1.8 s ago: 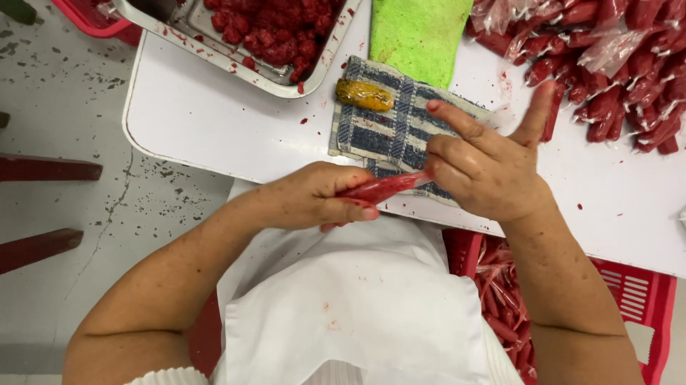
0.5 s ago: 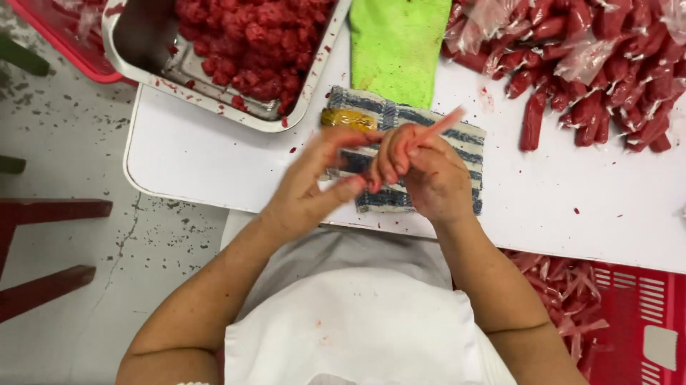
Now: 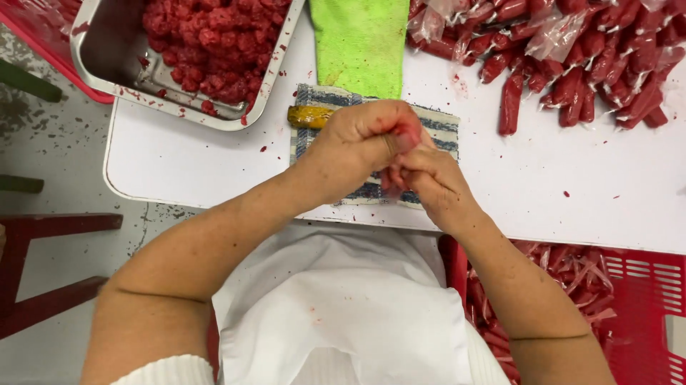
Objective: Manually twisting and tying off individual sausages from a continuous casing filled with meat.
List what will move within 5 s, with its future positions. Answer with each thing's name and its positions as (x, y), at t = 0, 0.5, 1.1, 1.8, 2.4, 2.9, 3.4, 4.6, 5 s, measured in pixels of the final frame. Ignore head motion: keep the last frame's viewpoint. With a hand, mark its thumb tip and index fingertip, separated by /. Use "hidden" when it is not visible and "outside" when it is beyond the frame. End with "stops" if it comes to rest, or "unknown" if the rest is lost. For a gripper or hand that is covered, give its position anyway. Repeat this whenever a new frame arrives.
red sausage in clear casing: (394, 176) (391, 170) (372, 202) (374, 163) (387, 181) (392, 165) (492, 289) hidden hidden
red sausage in clear casing: (510, 104) (510, 104) (510, 104) (510, 104) (510, 104) (510, 104) (510, 104) (415, 181) (386, 192)
left hand: (413, 137)/(410, 150) (336, 191)/(351, 201) (384, 188)/(388, 189) (379, 173)/(376, 189) (396, 192)/(384, 168) (398, 163)/(405, 156) (409, 146)/(403, 148) (425, 195)/(425, 191) (402, 207)/(379, 209)
right hand: (411, 172)/(398, 186) (362, 190)/(364, 190) (407, 181)/(408, 175) (393, 178)/(384, 185) (389, 184)/(383, 175) (388, 162)/(409, 139) (483, 270)/(478, 274) (421, 214)/(450, 159) (406, 193)/(404, 178)

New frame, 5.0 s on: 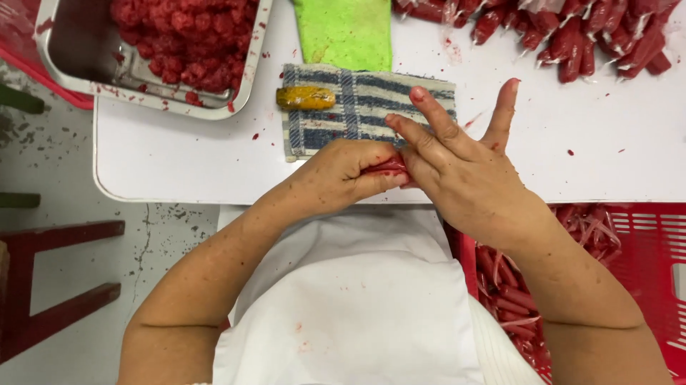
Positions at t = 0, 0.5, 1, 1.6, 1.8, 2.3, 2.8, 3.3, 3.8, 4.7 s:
red sausage in clear casing: (386, 166) (348, 174) (322, 174) (271, 204) (330, 145) (394, 168) (411, 121) (369, 212) (383, 125) (369, 135)
left hand: (404, 178)/(380, 183) (370, 193)/(357, 188) (285, 191)/(276, 205) (259, 160)/(259, 186) (311, 164)/(304, 128) (447, 162)/(448, 161) (362, 167)/(382, 155) (391, 184)/(397, 180) (393, 138)/(395, 155) (378, 176)/(370, 144)
right hand: (407, 163)/(404, 148) (352, 148)/(338, 149) (297, 156)/(305, 139) (241, 114)/(211, 84) (322, 115)/(321, 141) (440, 171)/(425, 179) (398, 142)/(397, 152) (435, 199)/(428, 196) (406, 141)/(403, 145) (371, 131)/(383, 112)

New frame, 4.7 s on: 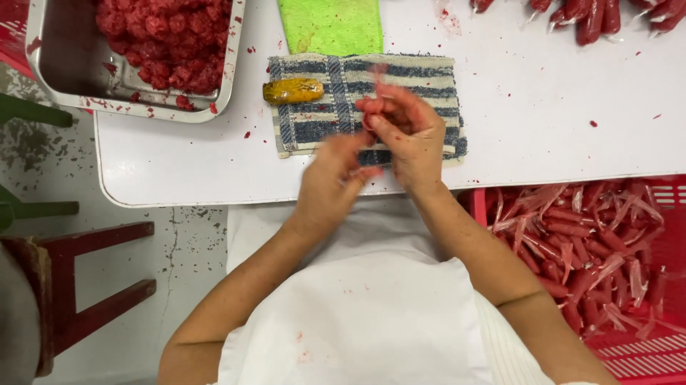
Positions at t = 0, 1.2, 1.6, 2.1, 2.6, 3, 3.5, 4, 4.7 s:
heap of wrapped red sausages: (595, 15) (595, 15) outside outside outside outside outside outside outside
left hand: (380, 167)/(369, 134) (439, 92)/(457, 54) outside outside (372, 166)/(371, 116) (365, 146)/(362, 114) (366, 140)/(362, 109) (370, 149)/(366, 117) (444, 145)/(418, 81)
right hand: (368, 121)/(380, 100) outside outside (470, 36)/(477, 0) outside outside outside (470, 72)/(494, 62) (445, 115)/(454, 58)

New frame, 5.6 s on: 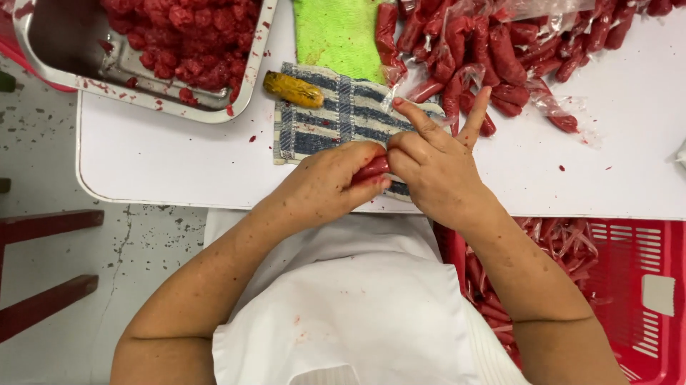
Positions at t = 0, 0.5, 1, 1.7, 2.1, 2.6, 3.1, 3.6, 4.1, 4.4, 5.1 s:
red sausage in clear casing: (372, 168) (309, 194) (211, 263) (371, 156) (415, 163) (383, 155) (366, 162) (395, 166) (393, 174) (400, 180) (385, 159)
left hand: (387, 184)/(376, 166) (318, 227)/(331, 210) (220, 260)/(231, 263) (386, 124)/(401, 145) (429, 136)/(431, 149) (344, 185)/(357, 224) (359, 173)/(346, 174) (400, 173)/(410, 168) (404, 168)/(396, 181) (398, 225)/(390, 186) (386, 162)/(386, 146)
right hand: (403, 149)/(399, 167) (357, 170)/(365, 160) outside (380, 154)/(377, 161) (424, 160)/(413, 179) (348, 187)/(347, 185) (369, 164)/(361, 161) (428, 156)/(428, 136) (421, 173)/(410, 169) (415, 181)/(404, 179) (377, 162)/(400, 131)

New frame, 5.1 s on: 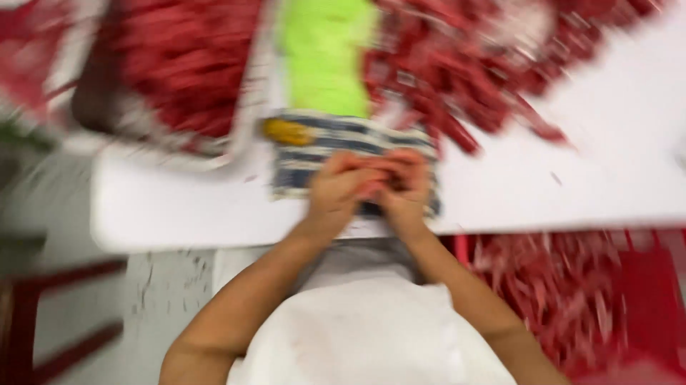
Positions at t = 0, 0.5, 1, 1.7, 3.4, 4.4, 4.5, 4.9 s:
red sausage in clear casing: (377, 184) (493, 269) hidden hidden hidden hidden hidden hidden
red sausage in clear casing: hidden hidden (566, 64) (396, 174) (217, 266) (400, 177) (393, 183) (353, 204)
left hand: (377, 186)/(377, 172) (473, 137)/(478, 146) (577, 62)/(557, 59) (400, 183)/(386, 182) (221, 266)/(238, 271) (340, 177)/(359, 168) (280, 154)/(324, 158) (334, 235)/(339, 237)
right hand: (371, 187)/(391, 158) (490, 286)/(493, 289) (549, 94)/(563, 47) (537, 152)/(553, 118) (304, 44)/outside (385, 179)/(385, 182) (373, 184)/(377, 182) (372, 239)/(359, 243)

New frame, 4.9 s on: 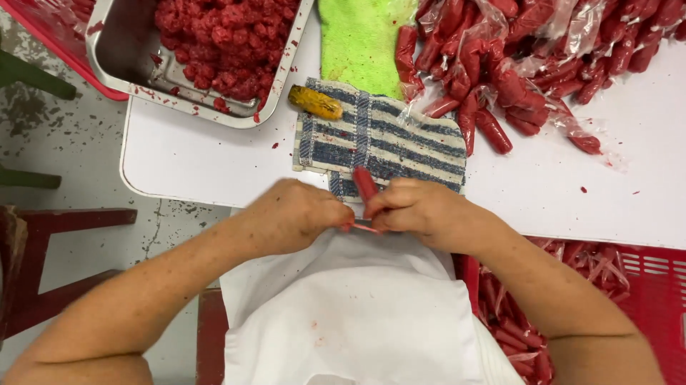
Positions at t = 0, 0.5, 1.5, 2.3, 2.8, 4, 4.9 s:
red sausage in clear casing: (367, 187) (384, 121) (380, 153) (383, 197) hidden hidden hidden
red sausage in clear casing: (405, 53) (405, 53) (405, 53) (405, 53) (406, 55) (413, 145) (381, 180)
left hand: (345, 218)/(349, 220) (400, 161)/(404, 171) (391, 200)/(385, 178) (390, 188)/(384, 190) (422, 27)/(406, 19) (411, 153)/(405, 151) (385, 191)/(365, 193)
right hand: (384, 224)/(369, 227) (403, 145)/(400, 146) (386, 154)/(389, 143) (382, 198)/(366, 180) (506, 315)/(505, 276) (478, 102)/(449, 75) (474, 176)/(506, 135)

